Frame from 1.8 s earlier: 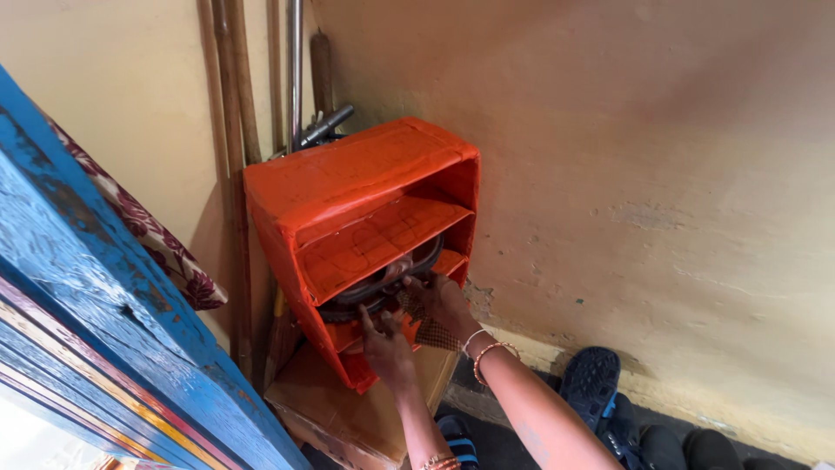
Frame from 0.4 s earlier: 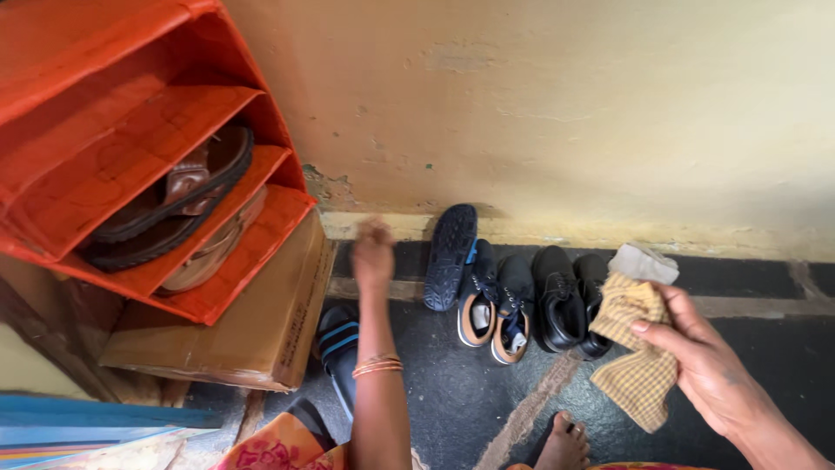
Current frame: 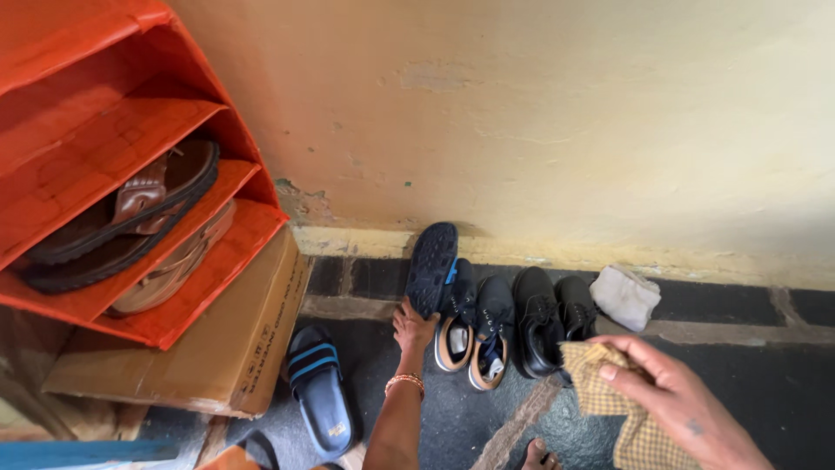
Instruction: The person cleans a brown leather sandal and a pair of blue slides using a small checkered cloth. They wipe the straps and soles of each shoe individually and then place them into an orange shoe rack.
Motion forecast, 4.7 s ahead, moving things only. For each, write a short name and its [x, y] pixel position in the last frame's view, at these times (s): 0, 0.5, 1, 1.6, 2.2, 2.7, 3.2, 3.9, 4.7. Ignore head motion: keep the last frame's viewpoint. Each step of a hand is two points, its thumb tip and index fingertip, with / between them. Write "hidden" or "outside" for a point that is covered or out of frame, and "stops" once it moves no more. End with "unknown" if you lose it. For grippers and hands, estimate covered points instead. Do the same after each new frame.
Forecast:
yellow checkered cloth: [613, 394] [568, 387] [546, 385] [573, 379] [534, 254] [491, 271] [436, 311] [476, 282] [497, 275]
blue striped slide: [320, 389] [320, 389] [320, 389] [309, 372] [439, 294] [477, 320] [482, 315] [461, 295] [482, 325]
blue striped slide: [431, 272] [411, 311] [365, 416] stops
left hand: [440, 315]/[402, 294] [401, 337]/[411, 350] [353, 358]/[336, 362] [281, 344]/[297, 345] [450, 259]/[490, 238] [472, 292]/[522, 266] [519, 357]/[532, 333] [438, 347]/[477, 256] [537, 360]/[534, 338]
right hand: [604, 365]/[595, 348] [552, 369]/[546, 353] [539, 377]/[539, 350] [549, 350]/[547, 333] [534, 240]/[539, 205] [501, 312]/[484, 280] [462, 347]/[442, 327] [513, 313]/[484, 299] [524, 289]/[512, 279]

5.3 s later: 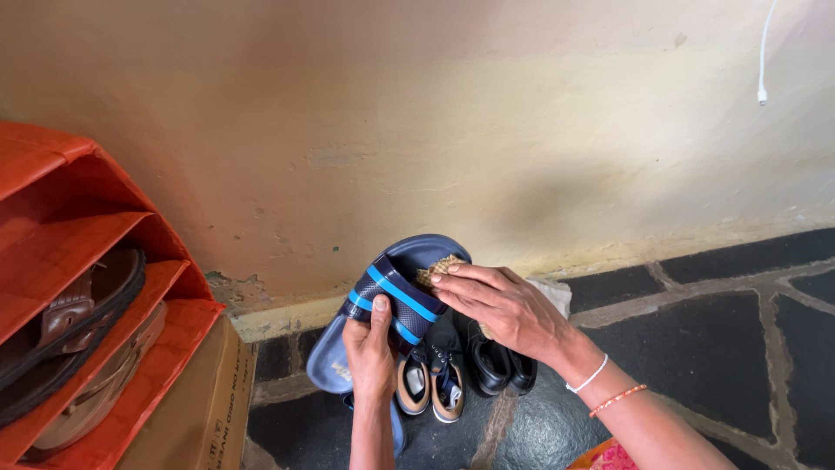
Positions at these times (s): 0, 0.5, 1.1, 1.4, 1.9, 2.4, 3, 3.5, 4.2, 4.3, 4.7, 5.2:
yellow checkered cloth: [441, 270] [441, 279] [448, 265] [436, 280] [425, 308] [446, 288] [455, 289] [421, 287] [440, 301] [436, 302] [424, 296] [409, 311]
blue striped slide: [389, 308] [381, 314] [396, 313] [378, 311] [401, 314] [414, 314] [412, 300] [418, 344] [388, 308] [392, 313] [408, 329] [398, 335]
left hand: [381, 299]/[395, 287] [380, 307]/[394, 297] [402, 306]/[416, 297] [378, 302]/[391, 289] [361, 308]/[378, 289] [376, 306]/[392, 288] [381, 309]/[399, 273] [468, 350]/[467, 330] [370, 337]/[365, 259] [411, 346]/[386, 269] [462, 374]/[466, 352] [460, 361]/[459, 354]
right hand: [472, 307]/[438, 293] [465, 311]/[438, 308] [481, 293]/[447, 276] [454, 319]/[431, 305] [435, 322]/[415, 299] [458, 291]/[448, 269] [465, 291]/[446, 273] [433, 319]/[408, 299] [458, 316]/[444, 307] [453, 315]/[435, 304] [438, 315]/[424, 308] [433, 348]/[411, 337]

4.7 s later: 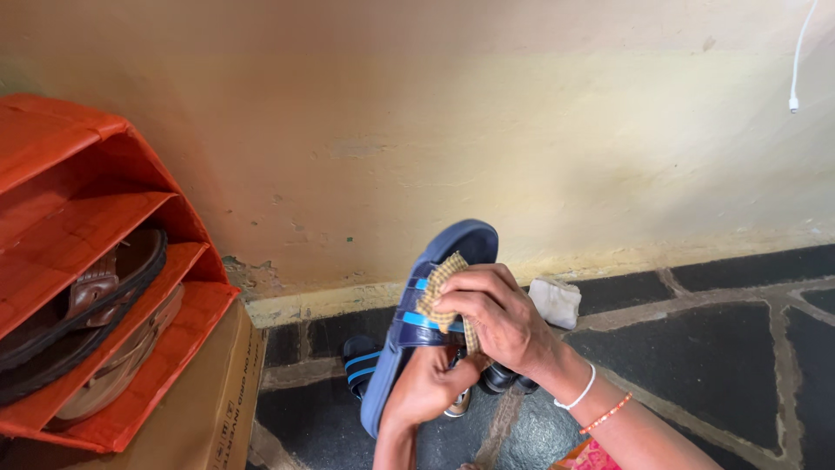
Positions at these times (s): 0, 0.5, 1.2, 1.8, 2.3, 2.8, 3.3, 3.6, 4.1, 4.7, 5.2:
yellow checkered cloth: [444, 287] [427, 302] [418, 306] [437, 299] [435, 295] [450, 293] [432, 289] [454, 287] [412, 326] [468, 298] [424, 323]
blue striped slide: [423, 320] [413, 326] [413, 343] [414, 297] [437, 314] [405, 307] [424, 305] [415, 298] [420, 336] [414, 297] [416, 348]
left hand: [475, 367]/[480, 346] [473, 355]/[472, 348] [450, 350]/[448, 350] [446, 353]/[446, 310] [359, 333]/[440, 282] [287, 323]/[373, 249] [414, 339]/[434, 274] [435, 361]/[430, 277] [476, 375]/[480, 370] [442, 331]/[442, 293] [467, 362]/[467, 359]
right hand: [456, 307]/[443, 299] [449, 339]/[429, 327] [433, 345]/[409, 338] [460, 344]/[432, 328] [455, 340]/[428, 325] [469, 325]/[442, 317] [445, 326]/[425, 320] [470, 320]/[447, 320] [434, 353]/[409, 345] [491, 303]/[478, 297] [438, 337]/[419, 327]

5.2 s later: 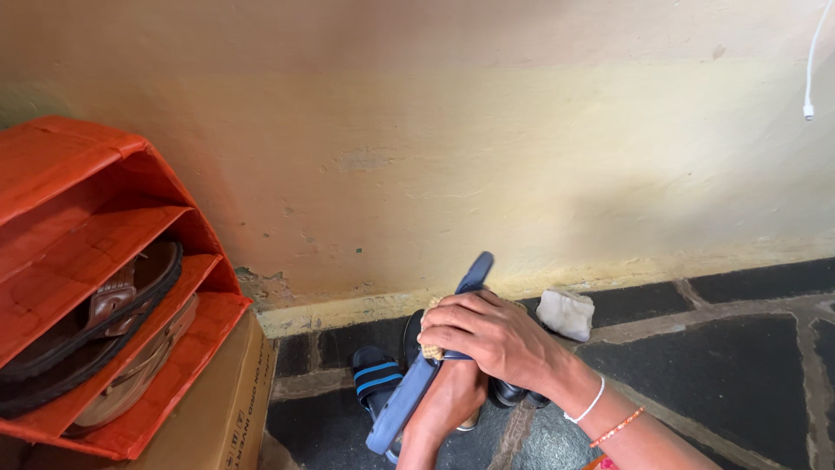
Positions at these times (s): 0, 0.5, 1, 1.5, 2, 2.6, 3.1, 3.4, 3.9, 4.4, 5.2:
yellow checkered cloth: [432, 333] [474, 310] [451, 299] [460, 294] [448, 298] [472, 301] [440, 305] [442, 286] [448, 299] [427, 322] [471, 303]
blue striped slide: [425, 358] [424, 308] [440, 338] [422, 325] [422, 326] [416, 310] [445, 324] [431, 324] [444, 325] [410, 350] [418, 316]
left hand: [476, 373]/[476, 370] [436, 337]/[432, 300] [492, 360]/[489, 347] [462, 348]/[462, 349] [462, 350]/[465, 340] [409, 338]/[385, 263] [477, 358]/[485, 330] [464, 350]/[472, 338] [467, 357]/[467, 345] [454, 367]/[456, 355] [388, 336]/[389, 273]
right hand: [445, 348]/[426, 337] [497, 323]/[472, 317] [462, 338]/[442, 328] [482, 320]/[444, 309] [463, 334]/[437, 319] [485, 315]/[456, 311] [454, 341]/[428, 324] [466, 327]/[440, 307] [460, 332]/[441, 316] [458, 358]/[425, 342] [490, 337]/[461, 322]

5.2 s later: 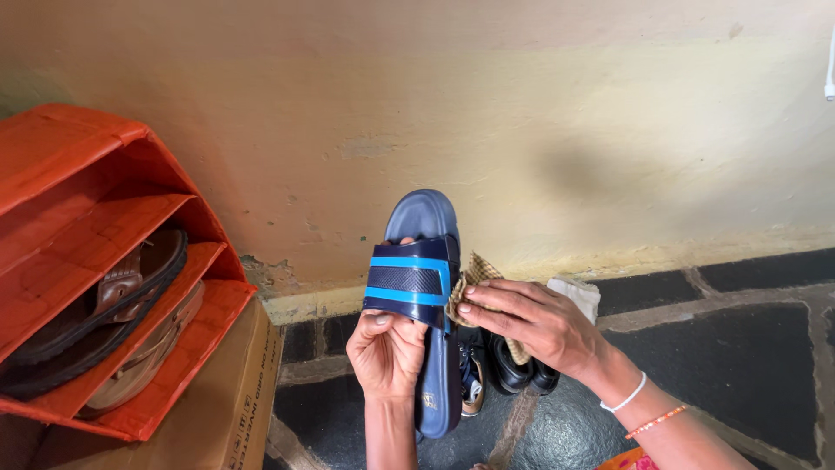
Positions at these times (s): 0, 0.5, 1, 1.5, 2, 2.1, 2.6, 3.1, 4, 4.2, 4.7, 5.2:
yellow checkered cloth: [474, 290] [454, 304] [494, 258] [487, 266] [465, 276] [411, 318] [500, 248] [491, 262] [494, 263] [495, 251] [522, 241] [573, 221]
blue striped slide: [420, 303] [429, 304] [438, 308] [426, 306] [429, 321] [446, 319] [415, 321] [422, 299] [433, 308] [437, 305] [485, 298] [507, 283]
left hand: [390, 323]/[391, 260] [400, 312]/[407, 269] [464, 317]/[470, 307] [449, 314]/[458, 305] [474, 350]/[484, 332] [474, 358]/[486, 339] [460, 324]/[469, 307] [435, 305]/[444, 295] [462, 310]/[469, 312] [435, 300]/[445, 290] [458, 294]/[490, 292] [507, 334]/[496, 299]
right hand: [493, 325]/[463, 310] [471, 339]/[447, 329] [508, 296]/[485, 279] [497, 294]/[477, 289] [488, 287]/[461, 282] [439, 340]/[416, 336] [513, 274]/[498, 261] [511, 288]/[481, 266] [508, 266]/[483, 247] [517, 266]/[494, 242] [513, 265]/[510, 226] [559, 237]/[572, 202]

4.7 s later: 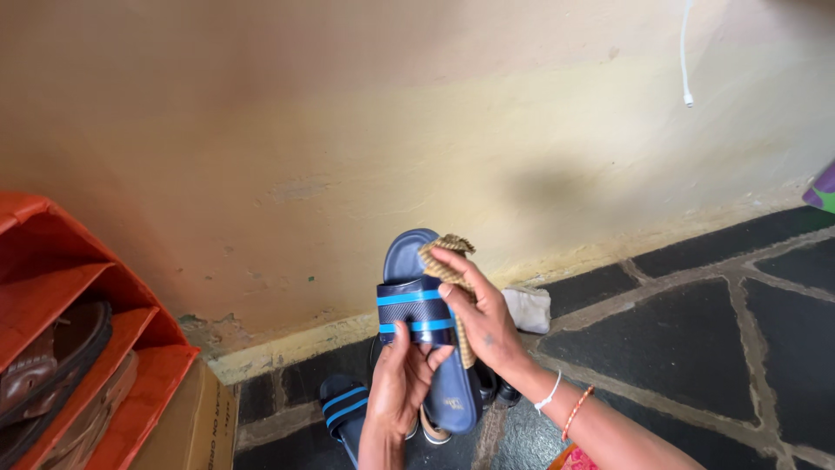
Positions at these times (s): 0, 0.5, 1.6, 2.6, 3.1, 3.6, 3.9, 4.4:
yellow checkered cloth: [446, 261] [492, 235] [438, 330] [417, 338] [390, 355] [500, 280] [414, 306] [415, 237]
blue striped slide: [423, 321] [444, 303] [432, 295] [396, 296] [372, 302] [387, 293] [384, 296] [433, 304]
left hand: [397, 321]/[430, 313] [451, 352]/[440, 319] [415, 347]/[442, 324] [393, 333]/[413, 311] [345, 336]/[396, 308] [394, 314]/[392, 303] [386, 323]/[405, 305] [439, 359]/[441, 321]
right hand: [441, 286]/[434, 249] [481, 252]/[490, 217] [429, 298]/[427, 292] [419, 324]/[407, 300] [408, 379]/[386, 358] [513, 261]/[505, 249] [426, 342]/[416, 320] [418, 306]/[424, 250]

